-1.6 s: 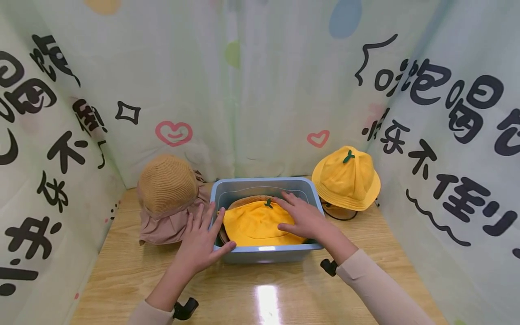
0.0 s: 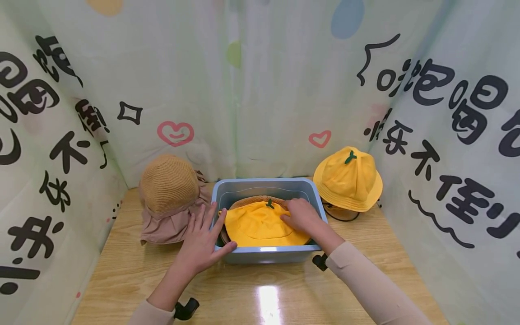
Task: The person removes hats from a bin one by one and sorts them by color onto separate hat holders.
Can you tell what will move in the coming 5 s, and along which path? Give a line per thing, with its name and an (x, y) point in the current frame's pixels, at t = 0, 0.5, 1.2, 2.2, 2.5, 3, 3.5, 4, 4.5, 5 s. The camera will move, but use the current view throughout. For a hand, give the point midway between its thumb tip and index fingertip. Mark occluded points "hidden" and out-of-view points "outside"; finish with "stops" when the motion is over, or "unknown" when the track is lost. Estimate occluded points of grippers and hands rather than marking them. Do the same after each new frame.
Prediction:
yellow bucket hat with green sprout: (264, 223) (264, 221) (269, 216) (290, 192) (308, 180) (335, 167) (363, 149) (402, 135) (419, 138) (405, 143)
right hand: (288, 210) (286, 207) (292, 197) (311, 173) (331, 161) (367, 146) (411, 128) (462, 115) (483, 119) (455, 129)

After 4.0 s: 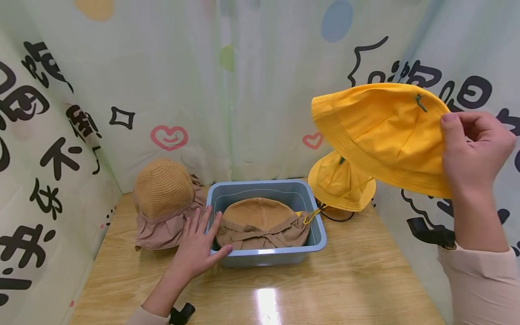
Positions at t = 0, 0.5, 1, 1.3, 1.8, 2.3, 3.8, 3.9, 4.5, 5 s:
yellow bucket hat with green sprout: (390, 135) (407, 138) (393, 144) (384, 147) (373, 150) (372, 148) (352, 156) (354, 153) (348, 162) (343, 167)
right hand: (448, 115) (468, 119) (442, 129) (432, 132) (417, 135) (419, 131) (390, 135) (391, 134) (384, 145) (377, 150)

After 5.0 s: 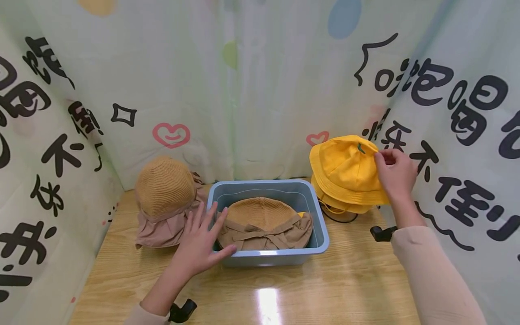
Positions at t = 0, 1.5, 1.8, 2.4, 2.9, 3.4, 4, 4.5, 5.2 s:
left hand: (241, 225) (367, 150) (368, 152) (363, 160) (355, 167) (358, 166) (357, 169) (359, 172) (354, 170)
right hand: (383, 152) (347, 192) (347, 195) (346, 201) (353, 193) (361, 187) (364, 183) (357, 179) (358, 184)

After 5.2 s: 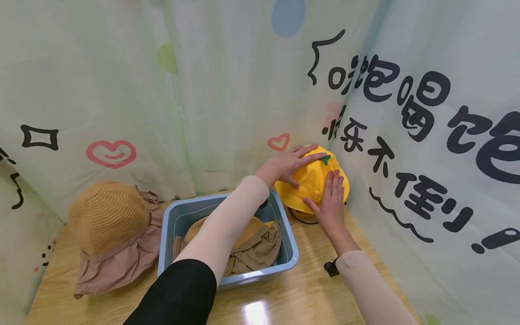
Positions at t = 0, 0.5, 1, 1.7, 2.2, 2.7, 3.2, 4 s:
tan straw hat with brown cloth brim: (251, 244) (251, 244) (251, 244) (251, 244) (251, 244) (251, 244) (225, 249) (229, 247)
left hand: (318, 172) (317, 172) (310, 166) (275, 176) (258, 197) (247, 216) (239, 224) (235, 223)
right hand: (323, 186) (325, 186) (322, 187) (298, 198) (282, 213) (274, 226) unknown

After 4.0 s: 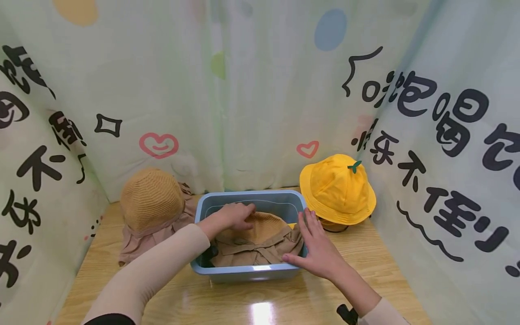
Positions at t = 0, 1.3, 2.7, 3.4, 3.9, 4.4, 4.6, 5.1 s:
tan straw hat with brown cloth brim: (256, 238) (254, 238) (241, 189) (191, 183) (173, 188) (174, 194) (168, 196) (185, 195)
left hand: (261, 219) (261, 211) (235, 163) (193, 152) (185, 151) (195, 150) (201, 146) (216, 165)
right hand: (297, 232) (299, 232) (298, 233) (295, 232) (247, 185) (215, 154) (216, 157) (220, 156)

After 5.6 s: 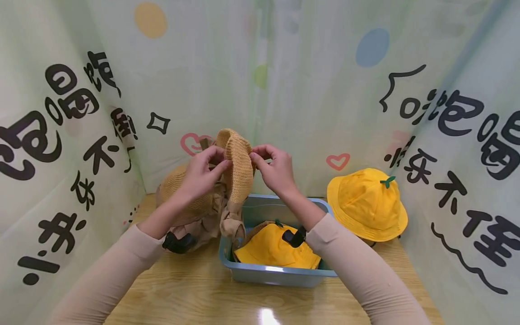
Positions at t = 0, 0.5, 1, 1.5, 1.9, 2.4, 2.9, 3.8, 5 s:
tan straw hat with brown cloth brim: (233, 182) (213, 177) (197, 175) (191, 181) (190, 184) (189, 189) (187, 192) stops
left hand: (238, 160) (205, 150) (185, 151) (176, 157) (176, 162) (174, 167) (173, 171) (172, 176) (195, 188)
right hand: (258, 153) (252, 152) (236, 155) (226, 160) (224, 166) (220, 171) (218, 174) (215, 178) (206, 181)

